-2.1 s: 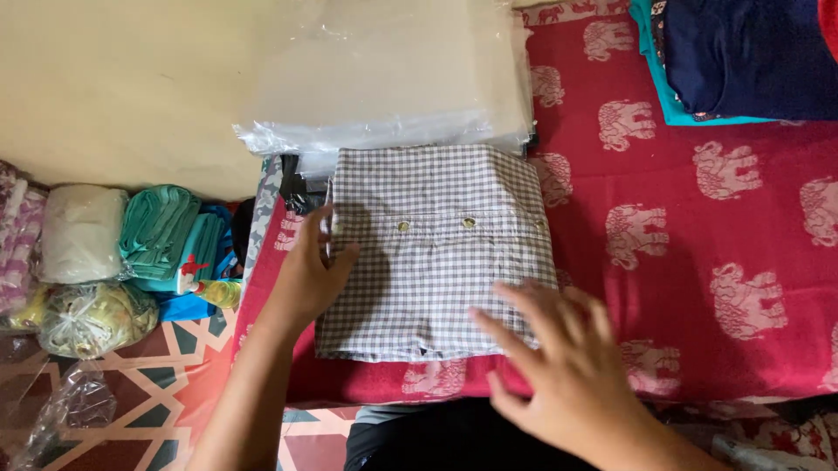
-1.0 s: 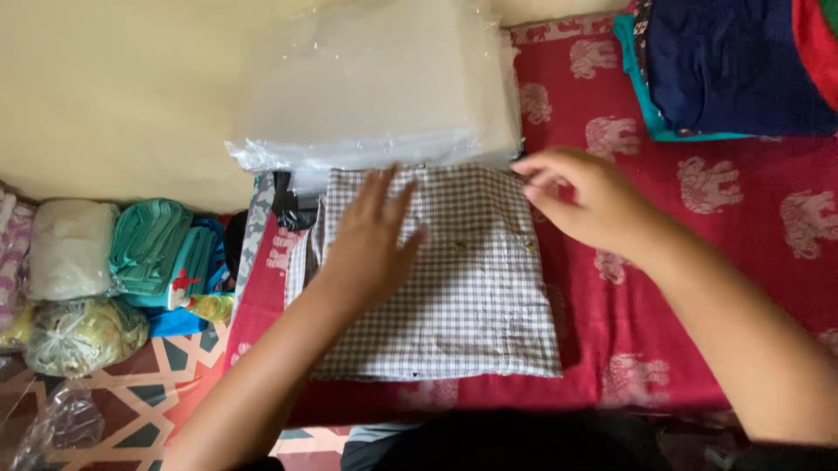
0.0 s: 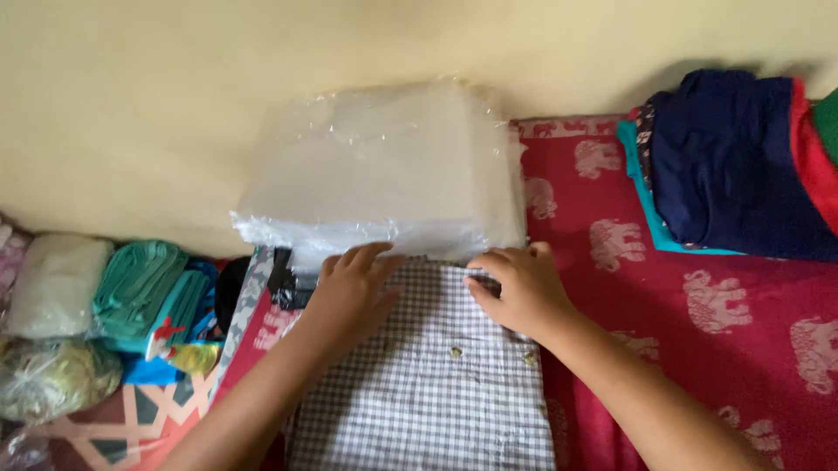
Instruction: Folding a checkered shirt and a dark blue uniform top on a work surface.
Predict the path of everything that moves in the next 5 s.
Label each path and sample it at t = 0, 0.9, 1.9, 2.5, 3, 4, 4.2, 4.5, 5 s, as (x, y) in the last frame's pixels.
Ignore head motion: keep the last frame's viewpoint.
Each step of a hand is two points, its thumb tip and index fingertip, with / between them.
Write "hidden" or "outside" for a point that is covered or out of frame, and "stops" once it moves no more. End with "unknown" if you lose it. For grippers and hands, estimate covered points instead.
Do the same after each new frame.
left hand: (399, 292)/(403, 260) (394, 263)/(398, 263) (345, 255)/(355, 255) (368, 300)/(378, 276) (356, 361)/(364, 317) outside outside (369, 418)/(368, 357) (426, 429)/(415, 298)
right hand: (470, 285)/(471, 268) (476, 275)/(475, 266) (424, 264)/(415, 259) (407, 342)/(410, 295) (429, 452)/(399, 341) outside/(514, 466) outside (538, 436)/(535, 370) (452, 441)/(450, 308)

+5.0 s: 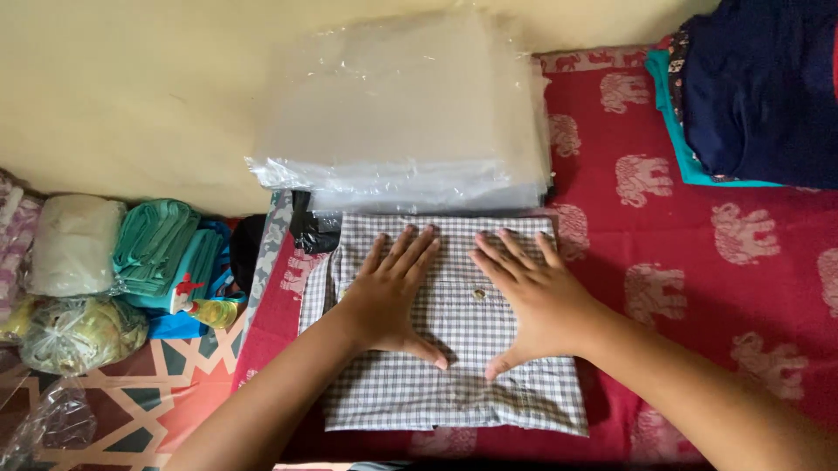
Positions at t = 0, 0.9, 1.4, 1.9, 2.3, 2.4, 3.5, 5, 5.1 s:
gray and white checkered shirt: (450, 321) (450, 321) (450, 321) (450, 321) (444, 320) (442, 317) (519, 274) (616, 308) (611, 307)
left hand: (454, 369)/(437, 241) (400, 306)/(385, 237) (406, 313)/(388, 232) (518, 261)/(529, 221) (526, 246)/(521, 212) (520, 243)/(521, 221) (478, 147)/(466, 114) (536, 249)/(496, 244) (535, 246)/(492, 240)
right hand: (479, 380)/(474, 251) (491, 373)/(491, 246) (492, 359)/(495, 245) (613, 377)/(608, 356) (611, 394)/(605, 364) (603, 381)/(599, 346) (653, 306)/(660, 272) (720, 279)/(735, 272) (693, 276)/(718, 273)

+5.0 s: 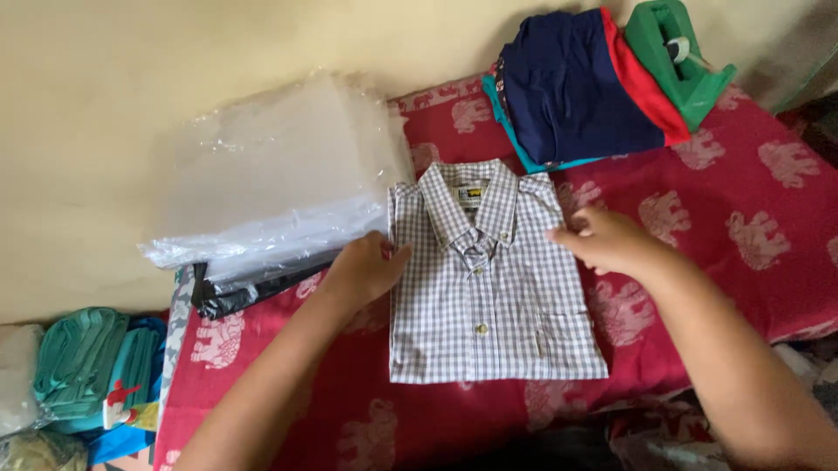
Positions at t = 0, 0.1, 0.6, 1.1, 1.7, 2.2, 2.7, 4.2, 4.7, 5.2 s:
gray and white checkered shirt: (487, 281) (486, 282) (484, 279) (528, 219) (594, 74) (584, 77) stops
left hand: (413, 252)/(387, 258) (416, 250)/(387, 255) (417, 259)/(401, 239) (437, 234)/(450, 181) (518, 105)/(529, 56) (519, 94)/(521, 58) (574, 102)/(555, 64) (562, 118)/(541, 93) (571, 175)/(553, 137) (548, 403)/(577, 386)
right hand: (555, 236)/(572, 227) (538, 239)/(563, 231) (531, 250)/(549, 207) (599, 207)/(570, 160) (666, 53)/(639, 27) (634, 67)/(625, 44) (575, 63)/(593, 32) (601, 120)/(618, 84) (607, 123)/(615, 93) (617, 121)/(618, 97)

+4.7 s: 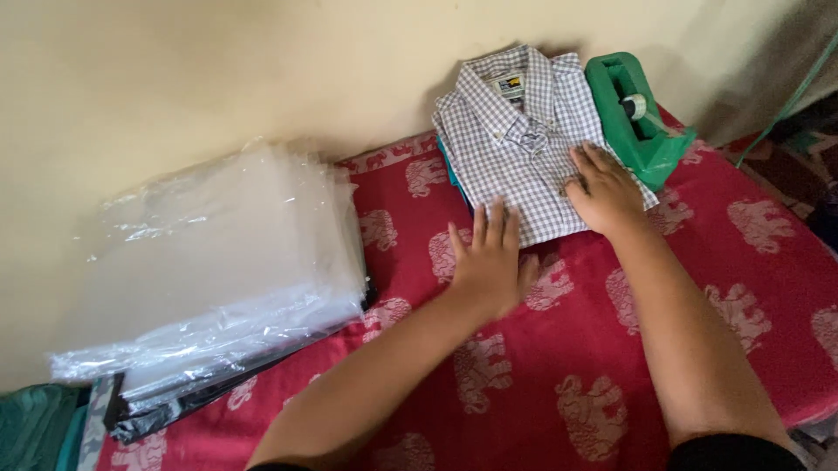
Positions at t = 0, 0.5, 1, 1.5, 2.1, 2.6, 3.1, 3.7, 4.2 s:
dark blue uniform top numbered 0489: hidden hidden hidden outside outside outside outside (505, 414) (503, 389)
left hand: (531, 256)/(511, 211) outside outside outside outside outside outside (326, 433)/(309, 373) outside
right hand: (570, 185)/(576, 153) (578, 187)/(578, 160) (615, 322)/(621, 278) outside outside unknown

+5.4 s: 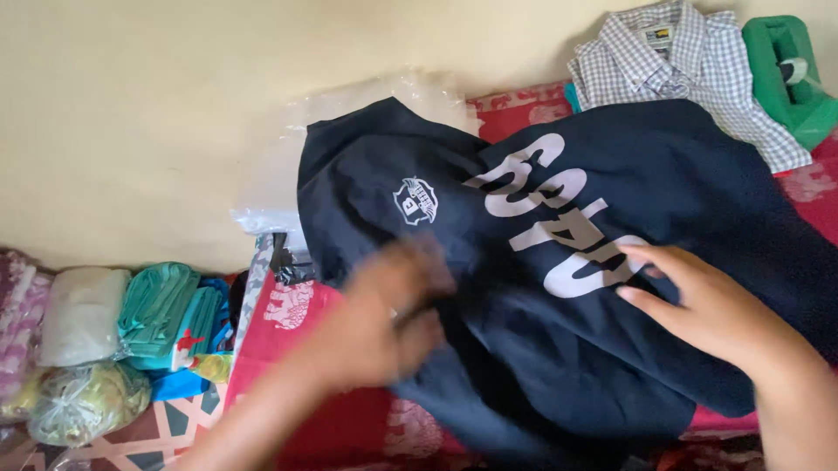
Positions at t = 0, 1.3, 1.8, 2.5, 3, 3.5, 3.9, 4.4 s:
dark blue uniform top numbered 0489: (563, 268) (553, 270) (534, 240) (509, 202) stops
left hand: (428, 327)/(442, 278) outside/(252, 399) unknown

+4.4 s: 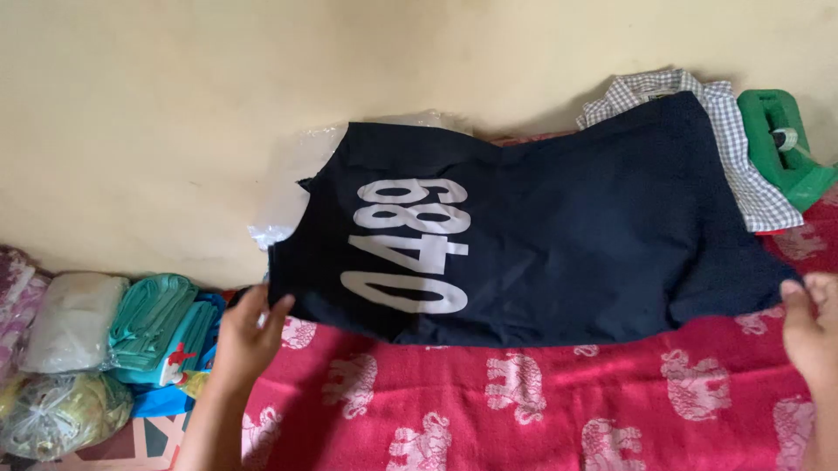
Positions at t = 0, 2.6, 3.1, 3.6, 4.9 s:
dark blue uniform top numbered 0489: (517, 238) (538, 320) (538, 320) (530, 300) (516, 269)
left hand: (286, 301)/(273, 304) (173, 434)/(171, 423) (356, 268)/(361, 247) (390, 212)/(390, 192) (413, 189)/(402, 156)

